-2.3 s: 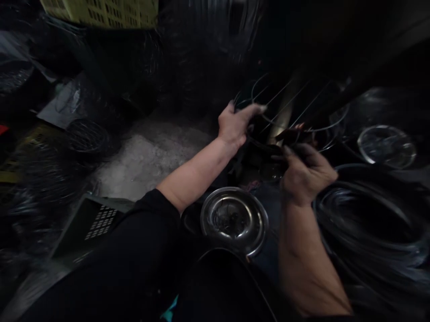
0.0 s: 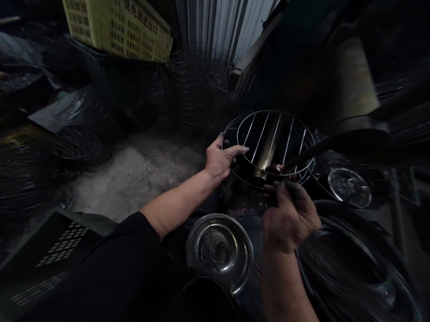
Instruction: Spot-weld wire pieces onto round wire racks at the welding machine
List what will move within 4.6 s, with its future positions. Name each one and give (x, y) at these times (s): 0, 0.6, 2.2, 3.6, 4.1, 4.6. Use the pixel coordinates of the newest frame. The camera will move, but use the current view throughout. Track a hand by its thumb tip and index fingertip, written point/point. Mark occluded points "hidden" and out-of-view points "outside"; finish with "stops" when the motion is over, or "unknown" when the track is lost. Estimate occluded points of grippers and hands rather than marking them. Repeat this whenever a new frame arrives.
small bent wire piece: (275, 182) (269, 179) (267, 179) (265, 178) hidden hidden
right hand: (279, 183)/(285, 184) (273, 179)/(276, 181) (270, 181)/(274, 183) (269, 177)/(272, 178) (240, 216)/(238, 210) (219, 262)/(210, 262)

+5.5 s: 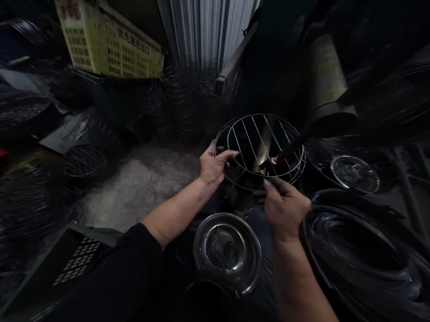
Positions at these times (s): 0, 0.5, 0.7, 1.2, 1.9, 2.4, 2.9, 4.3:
round wire rack: (261, 150) (265, 143) (265, 144) (266, 142) (267, 147) (266, 149) (264, 151) (266, 144)
small bent wire piece: (263, 176) (265, 170) (265, 170) (266, 170) (270, 170) hidden hidden hidden
small bent wire piece: hidden hidden hidden hidden hidden hidden (247, 252) (267, 175)
left hand: (239, 151)/(226, 142) (243, 143)/(230, 132) (244, 143)/(231, 131) (246, 141)/(233, 131) (246, 140)/(235, 132) unknown
right hand: (264, 179)/(263, 178) (266, 170)/(269, 173) (265, 172)/(269, 175) (266, 171)/(270, 173) (270, 168)/(273, 168) (224, 260)/(218, 260) (252, 260)/(244, 261) (269, 176)/(271, 177)

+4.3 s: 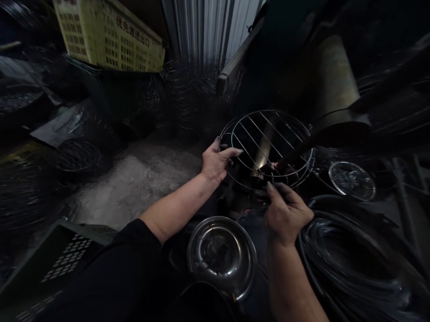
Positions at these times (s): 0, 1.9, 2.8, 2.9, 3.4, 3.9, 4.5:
round wire rack: (267, 148) (266, 149) (262, 158) (263, 154) (262, 155) (265, 153) (265, 147)
small bent wire piece: hidden hidden (264, 268) (287, 267) (273, 265) (266, 180) (267, 178)
left hand: (244, 150)/(231, 140) (240, 121)/(234, 122) (240, 150)/(228, 143) (240, 149)/(226, 141) (240, 151)/(227, 143) (241, 150)/(229, 147) (240, 144)/(230, 140)
right hand: (268, 182)/(271, 183) (228, 226)/(222, 223) (263, 268)/(256, 263) (287, 275)/(282, 270) (283, 271)/(273, 272) (268, 182)/(267, 179) (268, 178)/(273, 180)

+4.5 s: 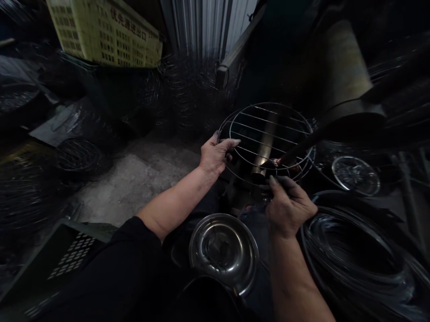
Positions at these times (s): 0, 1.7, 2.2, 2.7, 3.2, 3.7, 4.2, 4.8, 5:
small bent wire piece: hidden hidden hidden (272, 235) (278, 182) (277, 171) (274, 177) (270, 180) (269, 178)

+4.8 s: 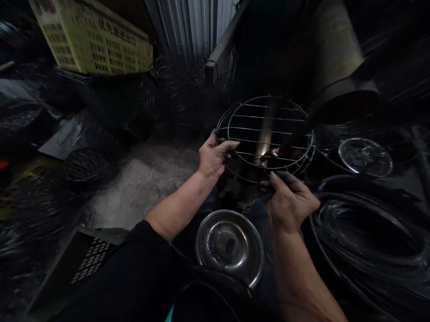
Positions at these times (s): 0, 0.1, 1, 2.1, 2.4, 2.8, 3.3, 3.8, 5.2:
round wire rack: (266, 139) (266, 136) (266, 132) (264, 135) (266, 134) (260, 135) (254, 136) (259, 138) (259, 138)
small bent wire piece: hidden hidden hidden hidden hidden hidden hidden (303, 255) (264, 168)
left hand: (240, 140)/(227, 131) (240, 139)/(227, 128) (238, 138)/(226, 124) (240, 130)/(225, 122) (241, 128)/(226, 120) unknown
right hand: (271, 171)/(276, 171) (271, 169)/(276, 170) (272, 168)/(277, 170) (272, 167)/(275, 168) (272, 167)/(276, 167) (245, 206)/(243, 203) (237, 249)/(235, 250) (304, 257)/(304, 265) (265, 170)/(269, 170)

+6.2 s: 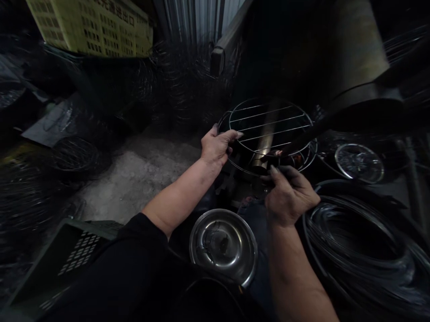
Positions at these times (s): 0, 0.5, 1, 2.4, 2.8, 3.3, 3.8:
right hand: (273, 168)/(275, 169) (245, 210)/(244, 202) (217, 250)/(215, 242) (276, 177)/(274, 173) (271, 172)/(273, 174) stops

